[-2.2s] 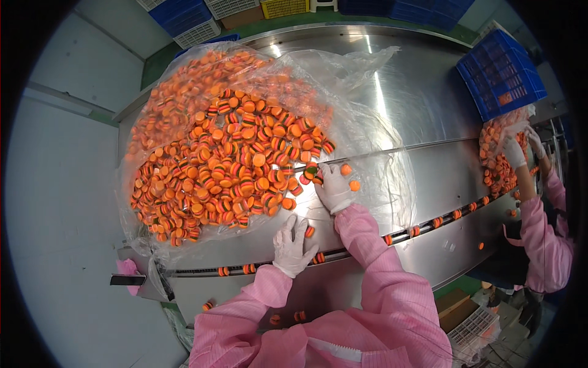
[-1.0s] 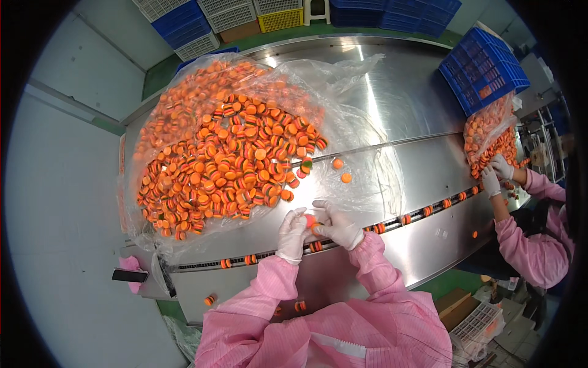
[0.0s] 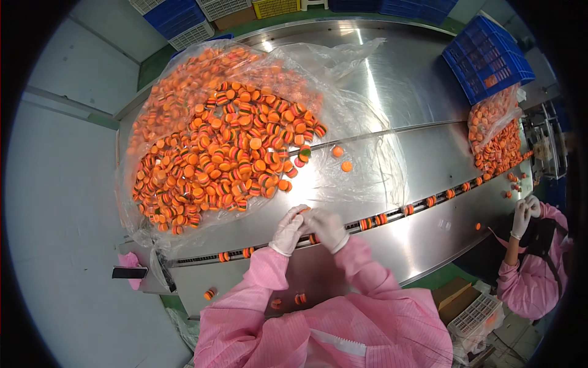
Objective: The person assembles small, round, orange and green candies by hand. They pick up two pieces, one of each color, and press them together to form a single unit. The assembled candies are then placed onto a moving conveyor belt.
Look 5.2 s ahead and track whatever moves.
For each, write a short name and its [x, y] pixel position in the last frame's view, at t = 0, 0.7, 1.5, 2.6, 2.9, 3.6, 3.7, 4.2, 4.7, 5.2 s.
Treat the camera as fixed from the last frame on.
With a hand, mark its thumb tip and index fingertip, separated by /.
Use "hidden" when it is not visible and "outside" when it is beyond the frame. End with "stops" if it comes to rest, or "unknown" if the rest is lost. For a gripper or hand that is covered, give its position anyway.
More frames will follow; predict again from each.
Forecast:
striped burger candy in clear tray: [304, 213] [298, 199] stops
striped burger candy: hidden [291, 220] [298, 206] [300, 215] [300, 217] [308, 216] [310, 218] [308, 216] [311, 224] [313, 237]
orange candy disc: [337, 152] [337, 152] [337, 152] [337, 152] [337, 152] [336, 190] [337, 190] [323, 217] [326, 220] hidden
orange candy disc: [346, 167] [346, 167] [346, 167] [346, 167] [350, 161] [334, 186] [331, 190] [313, 218] hidden hidden
left hand: [298, 215]/[304, 206] [281, 219]/[281, 213] [292, 210]/[296, 194] [300, 225]/[305, 204] [300, 223]/[306, 206] [307, 220]/[313, 210] [309, 223]/[315, 211] [309, 224]/[308, 207] [307, 227]/[313, 217] [306, 231]/[312, 224]
right hand: [310, 218]/[307, 211] [340, 151]/[338, 145] [316, 180]/[312, 174] [355, 178]/[356, 171] [351, 164]/[349, 153] [334, 195]/[333, 188] [340, 189]/[341, 183] [321, 221]/[317, 213] [320, 222]/[320, 214] [314, 235]/[304, 223]

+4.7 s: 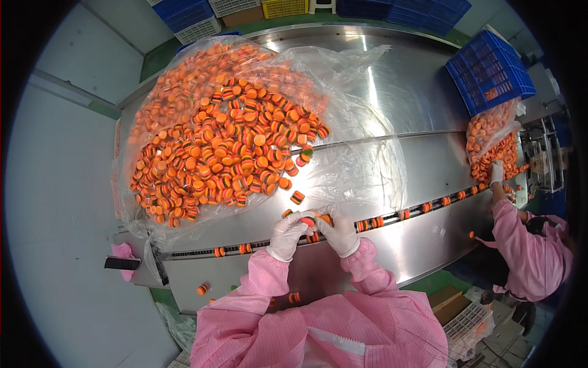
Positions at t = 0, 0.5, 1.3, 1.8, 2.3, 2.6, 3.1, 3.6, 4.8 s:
striped burger candy: [309, 223] [311, 236] [375, 208] [335, 222] [296, 243] [303, 231] [351, 195] stops
green-topped burger candy: hidden hidden hidden hidden hidden hidden hidden [224, 106] [229, 160]
left hand: [305, 226]/[312, 215] [304, 229]/[310, 222] [347, 197]/[345, 190] [333, 233]/[328, 210] [308, 246]/[298, 224] [300, 247]/[293, 222] [230, 115]/[221, 106] [186, 117]/[188, 112] [223, 187]/[223, 171]
right hand: [318, 221]/[318, 213] [311, 234]/[303, 221] [375, 208]/[373, 198] [337, 224]/[330, 217] [295, 257]/[293, 237] [302, 233]/[303, 225] [358, 183]/[360, 171] [232, 105]/[226, 104] [231, 166]/[233, 156]

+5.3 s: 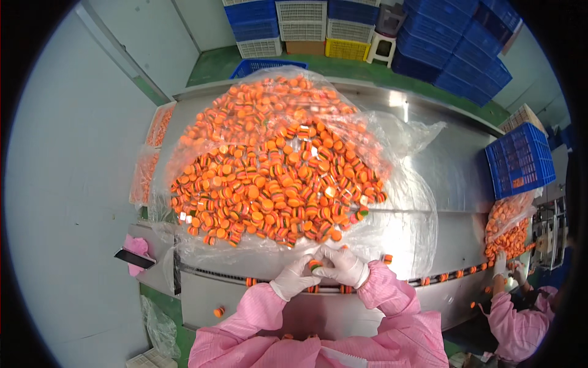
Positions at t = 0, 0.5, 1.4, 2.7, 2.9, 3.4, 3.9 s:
green-topped burger candy: [315, 267] [335, 279] [313, 290] [334, 294] [341, 283] hidden hidden
left hand: [316, 279]/[321, 260] [328, 294]/[335, 268] [315, 297]/[320, 286] [336, 299]/[340, 281] [336, 286]/[339, 264] [357, 214]/[361, 208] [356, 225]/[358, 219]
right hand: [316, 270]/[317, 254] [339, 286]/[338, 270] [353, 230]/[351, 225] [333, 295]/[334, 290] [342, 288]/[348, 280] [363, 247]/[367, 242] [373, 223]/[370, 219]

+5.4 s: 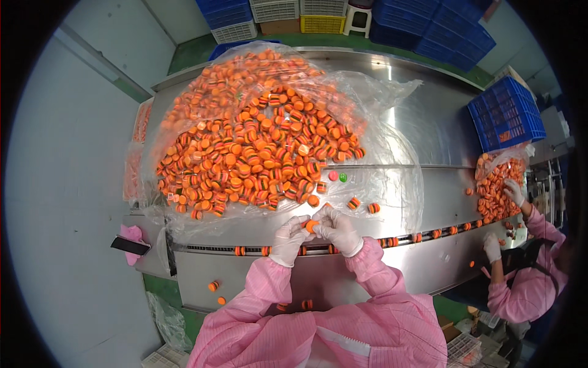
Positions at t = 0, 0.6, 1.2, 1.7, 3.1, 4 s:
striped burger candy: [311, 225] [259, 223] [247, 219] [279, 215] hidden hidden
green candy disc: [343, 178] [343, 178] [343, 178] [343, 178] hidden [362, 194]
left hand: [306, 230]/[308, 218] [258, 225]/[256, 212] [247, 223]/[246, 209] [280, 222]/[275, 206] [279, 267]/[280, 259] [323, 190]/[322, 185]
right hand: [314, 227]/[312, 218] [267, 206]/[262, 202] [239, 113]/[242, 108] [288, 222]/[280, 204] [339, 181]/[336, 173] [372, 189]/[365, 179]

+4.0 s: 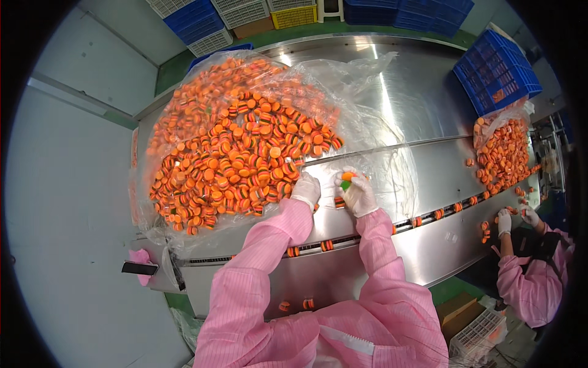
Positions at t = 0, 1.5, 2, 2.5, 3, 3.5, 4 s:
green-topped burger candy: hidden hidden hidden hidden hidden [265, 198] [276, 260]
left hand: [310, 186]/[309, 181] [261, 201]/[260, 187] [253, 199]/[256, 186] [241, 197]/[242, 187] [251, 253]/[253, 242] [257, 263]/[258, 253] [279, 268]/[279, 253]
right hand: [354, 179]/[346, 169] [333, 171]/[331, 168] [273, 197]/[266, 187] [269, 193]/[266, 185] [266, 191]/[264, 186] [264, 202]/[263, 193] [279, 262]/[276, 254]

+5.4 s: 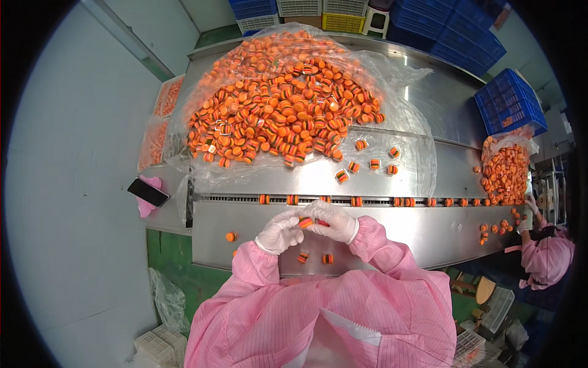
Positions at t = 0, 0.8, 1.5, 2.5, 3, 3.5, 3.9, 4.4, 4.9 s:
striped burger candy: [231, 236] [231, 236] [231, 236] [235, 238] [231, 237] [272, 181] [275, 173] stops
striped burger candy: [303, 257] [303, 257] [303, 257] [281, 235] hidden hidden hidden hidden hidden
striped burger candy in clear tray: [327, 259] [327, 259] [327, 259] [327, 259] [327, 259] [298, 239] [307, 179] [301, 172] [301, 172]
green candy disc: [268, 241] [268, 241] [268, 241] [268, 241] [268, 241] [268, 241] [264, 248] [258, 257] [258, 256]
left hand: [295, 217]/[305, 215] [284, 213]/[295, 219] [242, 243]/[241, 238] [235, 238]/[235, 225] [236, 241]/[236, 231] [272, 186]/[275, 173] [274, 254]/[280, 248] [259, 250]/[266, 246] [213, 173]/[215, 166]
right hand: [310, 232]/[302, 216] [297, 238]/[292, 229] [318, 165]/[319, 159] [277, 239]/[277, 230] [293, 257]/[291, 249] [298, 230]/[299, 227] [302, 182]/[312, 171] [325, 260]/[328, 248] [259, 184]/[257, 177]

